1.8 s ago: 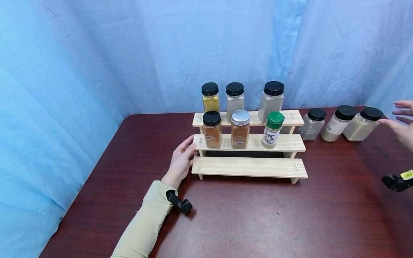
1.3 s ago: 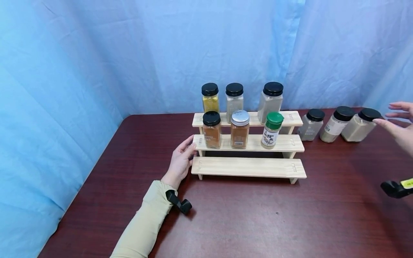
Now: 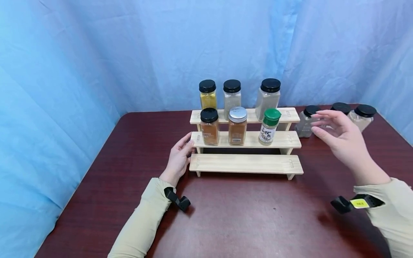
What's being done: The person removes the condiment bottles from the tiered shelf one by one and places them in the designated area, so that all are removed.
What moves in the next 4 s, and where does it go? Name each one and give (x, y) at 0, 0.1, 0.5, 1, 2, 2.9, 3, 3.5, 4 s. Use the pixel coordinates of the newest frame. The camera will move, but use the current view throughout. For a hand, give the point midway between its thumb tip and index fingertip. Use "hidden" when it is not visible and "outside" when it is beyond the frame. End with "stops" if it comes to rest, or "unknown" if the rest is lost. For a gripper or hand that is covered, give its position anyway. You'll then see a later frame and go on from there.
small green-capped spice bottle: (269, 127) (269, 127) (269, 127) (269, 127) (269, 127) (270, 127) (270, 127) (277, 124) (299, 124)
right hand: (316, 121) (310, 120) (292, 119) (278, 121) (273, 123) (275, 123) (276, 123) (284, 119) (307, 119)

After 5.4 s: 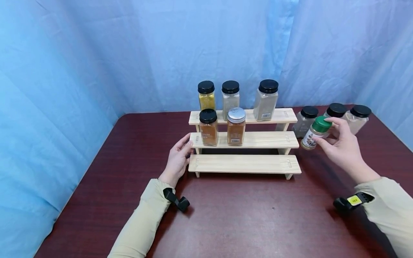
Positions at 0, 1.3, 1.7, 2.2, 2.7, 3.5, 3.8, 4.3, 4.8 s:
small green-capped spice bottle: (316, 133) (309, 139) (311, 139) stops
right hand: (322, 128) (314, 134) (317, 135) (318, 133) (318, 131) (313, 125) (306, 127) (290, 131) (274, 134)

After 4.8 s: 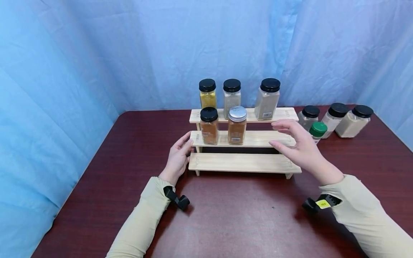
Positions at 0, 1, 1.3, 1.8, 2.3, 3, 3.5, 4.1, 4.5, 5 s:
silver-lidded jar of brown spice: (237, 125) (237, 125) (237, 125) (237, 125) (237, 125) (237, 125) (237, 127) (240, 129) (245, 131) (261, 141)
right hand: (275, 134) (251, 129) (245, 127) (240, 125) (239, 126) (239, 124) (238, 126) (241, 129) (247, 132) (264, 141)

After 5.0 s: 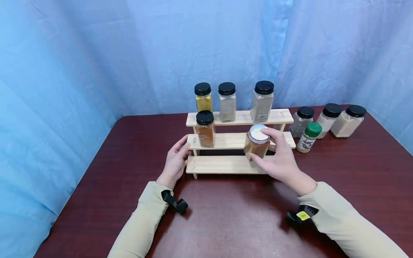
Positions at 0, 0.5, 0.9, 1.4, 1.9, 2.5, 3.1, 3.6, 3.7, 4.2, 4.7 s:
silver-lidded jar of brown spice: (257, 143) (275, 149) (290, 149) (310, 153) (331, 151) (338, 147) (332, 141) (330, 139) (330, 139) (331, 138) (333, 137)
right hand: (260, 143) (278, 148) (295, 149) (316, 152) (336, 149) (341, 142) (336, 136) (334, 134) (335, 134) stops

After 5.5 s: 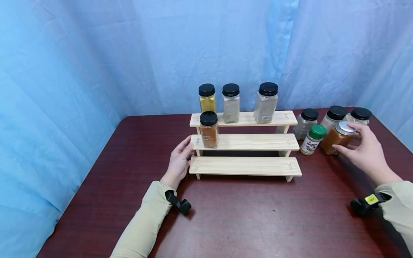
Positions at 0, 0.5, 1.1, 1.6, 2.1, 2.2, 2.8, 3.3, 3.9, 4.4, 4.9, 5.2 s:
right hand: (343, 134) (348, 130) (354, 124) (328, 130) (295, 139) (290, 138) (246, 141) (227, 135) (216, 130) (214, 129) (213, 128) (211, 128)

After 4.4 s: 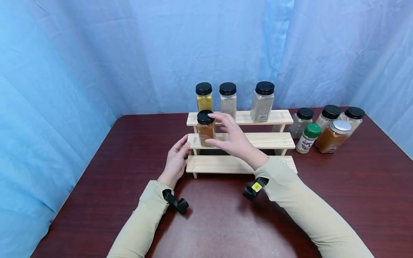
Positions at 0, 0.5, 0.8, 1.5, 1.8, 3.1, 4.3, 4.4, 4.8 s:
black-lidded jar of orange-brown spice: (206, 128) (206, 128) (205, 127) (206, 127) (208, 129) (235, 123) (330, 105) (338, 104) (370, 106)
right hand: (211, 128) (210, 127) (208, 126) (207, 125) (210, 127) (240, 120) (338, 100) (345, 99) (378, 99)

